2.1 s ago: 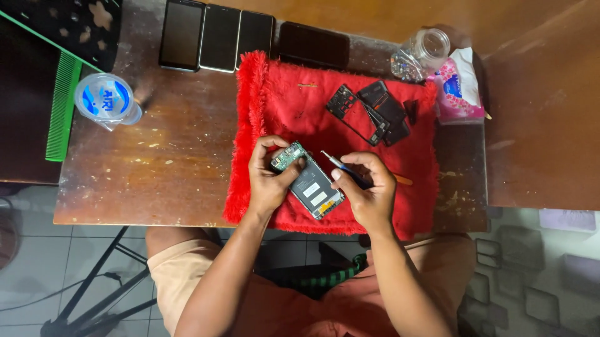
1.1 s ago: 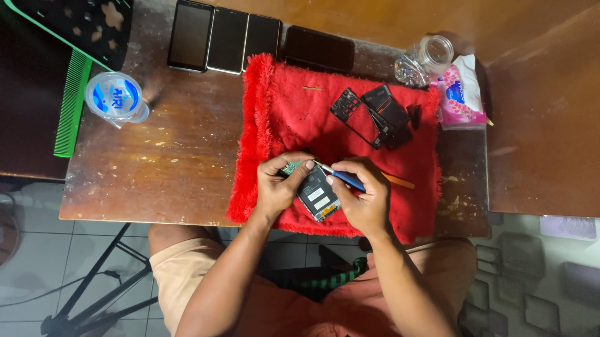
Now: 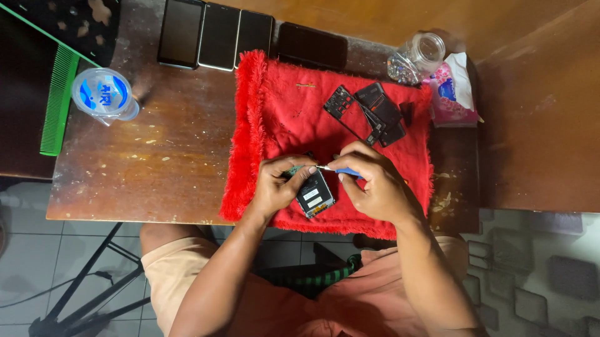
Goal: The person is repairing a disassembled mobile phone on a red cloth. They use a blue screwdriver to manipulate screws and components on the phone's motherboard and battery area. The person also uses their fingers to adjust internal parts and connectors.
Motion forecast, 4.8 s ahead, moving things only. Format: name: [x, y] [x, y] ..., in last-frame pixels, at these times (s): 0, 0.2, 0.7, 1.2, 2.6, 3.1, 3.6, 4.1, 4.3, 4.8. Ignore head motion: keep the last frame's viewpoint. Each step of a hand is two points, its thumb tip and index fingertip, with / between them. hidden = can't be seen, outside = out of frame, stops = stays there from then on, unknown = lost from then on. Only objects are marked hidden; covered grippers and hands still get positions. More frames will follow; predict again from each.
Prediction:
opened phone with exposed green motherboard: [309, 188] [308, 188] [309, 187] [309, 180] [306, 160] [311, 166] [308, 163] stops
blue screwdriver: [341, 170] [345, 168] [345, 166] [343, 163] [352, 170] [351, 149] [351, 152] [359, 165] [356, 170] [356, 175]
left hand: [315, 168]/[317, 165] [316, 168]/[316, 165] [317, 168]/[315, 155] [313, 166]/[300, 130] [304, 145]/[292, 129] [306, 155]/[302, 132] [317, 159]/[317, 154] [308, 155]/[311, 152] [310, 158]/[310, 155] [311, 162]/[311, 160]
right hand: [341, 173]/[330, 171] [339, 171]/[335, 157] [337, 167]/[353, 153] [338, 162]/[352, 154] [344, 169]/[358, 158] [347, 149]/[359, 137] [347, 150]/[358, 136] [349, 163]/[372, 154] [347, 169]/[373, 163] [348, 173]/[373, 171]

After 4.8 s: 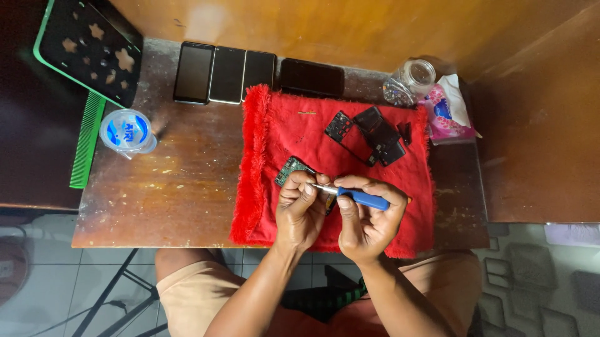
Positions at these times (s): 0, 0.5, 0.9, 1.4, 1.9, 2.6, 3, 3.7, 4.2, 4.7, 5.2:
opened phone with exposed green motherboard: [307, 185] [307, 185] [307, 185] [310, 187] [311, 188] [314, 182] [317, 184] [319, 187] [320, 187] [315, 186] [315, 186]
blue screwdriver: [352, 195] [352, 194] [359, 192] [372, 184] [375, 180] [343, 180] [353, 186] [350, 188] [350, 189] [340, 195] [343, 191]
left hand: [312, 184]/[312, 182] [314, 185]/[311, 182] [321, 187]/[318, 182] [313, 177]/[290, 162] [303, 182]/[279, 170] [306, 172]/[293, 160] [312, 176]/[300, 158] [314, 180]/[304, 164] [314, 180]/[307, 166] [312, 179]/[303, 169] [310, 179]/[302, 169]
right hand: [344, 193]/[367, 190] [344, 192]/[364, 191] [348, 190]/[368, 185] [363, 182]/[383, 176] [368, 177]/[387, 171] [332, 179]/[350, 174] [338, 182]/[362, 179] [336, 184]/[358, 182] [334, 184]/[356, 182] [321, 190]/[337, 192] [327, 189]/[347, 186]

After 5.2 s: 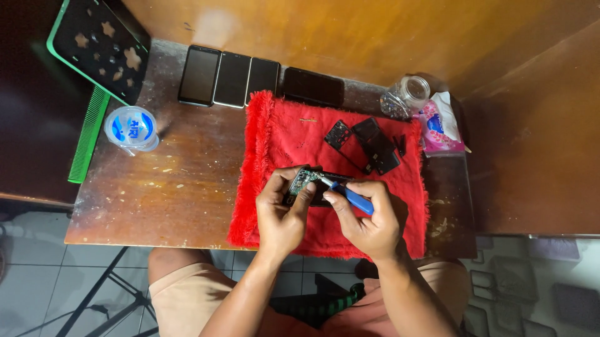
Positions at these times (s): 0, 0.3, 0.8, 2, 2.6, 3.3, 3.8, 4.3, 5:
opened phone with exposed green motherboard: [320, 188] [319, 188] [319, 187] [317, 187] [314, 186] [317, 174] [313, 173] stops
blue screwdriver: [347, 194] [341, 192] [343, 188] [342, 194] [339, 193] [338, 199] [321, 198] stops
left hand: [315, 182]/[307, 172] [313, 181]/[307, 171] [314, 180]/[308, 170] [310, 181]/[309, 172] [308, 182]/[307, 172] [308, 182]/[303, 172] [299, 183]/[290, 177] [300, 184]/[287, 182] [299, 182]/[287, 180]
right hand: [331, 192]/[350, 189] [340, 196]/[340, 186] [340, 196]/[350, 181] [335, 204]/[350, 197] [340, 201]/[356, 208] [335, 211]/[346, 206] [319, 206]/[329, 198] [311, 200]/[320, 197] [306, 199]/[318, 198]

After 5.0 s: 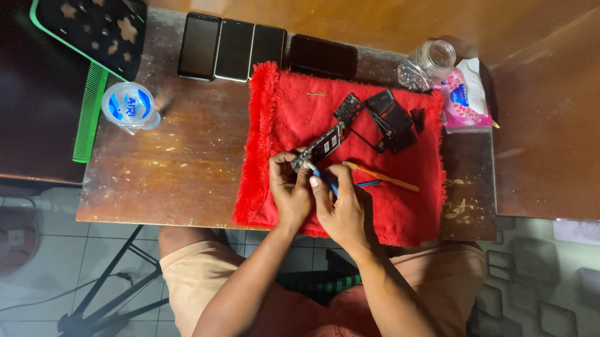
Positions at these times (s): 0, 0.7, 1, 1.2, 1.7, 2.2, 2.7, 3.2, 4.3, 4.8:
right hand: [312, 179]/[325, 178] [314, 176]/[327, 173] [311, 177]/[322, 175] [316, 173]/[325, 182] [310, 175]/[324, 172] [313, 177]/[324, 176] [318, 175]/[326, 176] [317, 173]/[325, 173] [312, 173]/[321, 169] [311, 173]/[312, 167]

